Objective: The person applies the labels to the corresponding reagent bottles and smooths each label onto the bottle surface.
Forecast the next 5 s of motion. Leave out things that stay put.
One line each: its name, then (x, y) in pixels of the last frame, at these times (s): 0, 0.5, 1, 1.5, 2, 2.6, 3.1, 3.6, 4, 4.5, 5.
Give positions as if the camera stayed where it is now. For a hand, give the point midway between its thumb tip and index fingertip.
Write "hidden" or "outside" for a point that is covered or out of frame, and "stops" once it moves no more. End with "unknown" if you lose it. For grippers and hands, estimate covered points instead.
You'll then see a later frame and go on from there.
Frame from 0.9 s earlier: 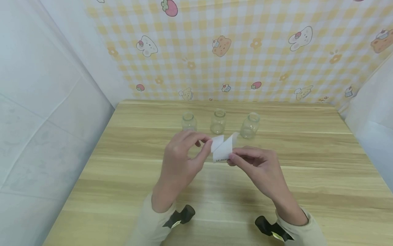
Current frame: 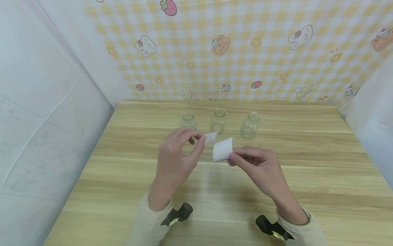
small white printed label: (210, 137) (207, 136) (209, 138) (223, 147) (225, 146) (226, 146) (225, 146) (226, 144) stops
white label backing sheet: (223, 150) (211, 178) (211, 194) (213, 198) stops
left hand: (201, 138) (199, 137) (201, 138) (215, 147) (225, 154) (215, 144) stops
right hand: (227, 158) (215, 181) (214, 197) (225, 151) (231, 147) stops

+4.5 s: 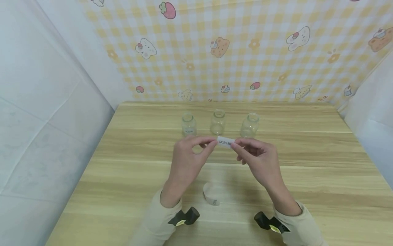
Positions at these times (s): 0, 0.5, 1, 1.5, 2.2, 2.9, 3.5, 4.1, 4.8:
small white printed label: (225, 143) (226, 143) (228, 139) (225, 127) (219, 130) stops
left hand: (215, 143) (217, 144) (219, 140) (217, 128) (213, 130) stops
right hand: (232, 146) (232, 146) (233, 140) (230, 128) (223, 131) stops

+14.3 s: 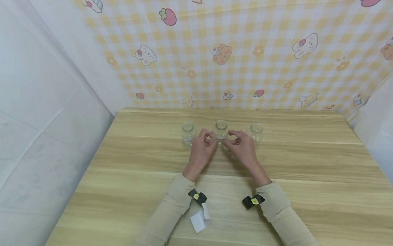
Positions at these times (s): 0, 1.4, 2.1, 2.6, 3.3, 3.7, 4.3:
left hand: (214, 140) (214, 140) (213, 141) (213, 143) (212, 143) (212, 143) (211, 157)
right hand: (223, 137) (224, 137) (224, 137) (224, 137) (224, 137) (226, 138) (227, 146)

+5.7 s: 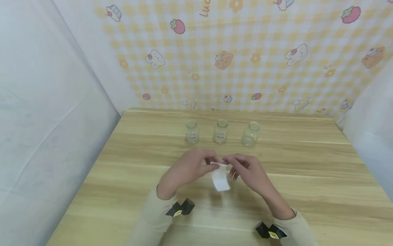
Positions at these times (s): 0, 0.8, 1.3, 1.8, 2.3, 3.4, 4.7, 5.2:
white label backing sheet: (220, 176) (219, 170) (218, 160) (229, 154) (241, 150) stops
left hand: (218, 168) (220, 167) (222, 161) (227, 141) (233, 147) (232, 154) (232, 156) (231, 152)
right hand: (224, 160) (224, 165) (226, 162) (230, 161) (244, 153) (244, 151) stops

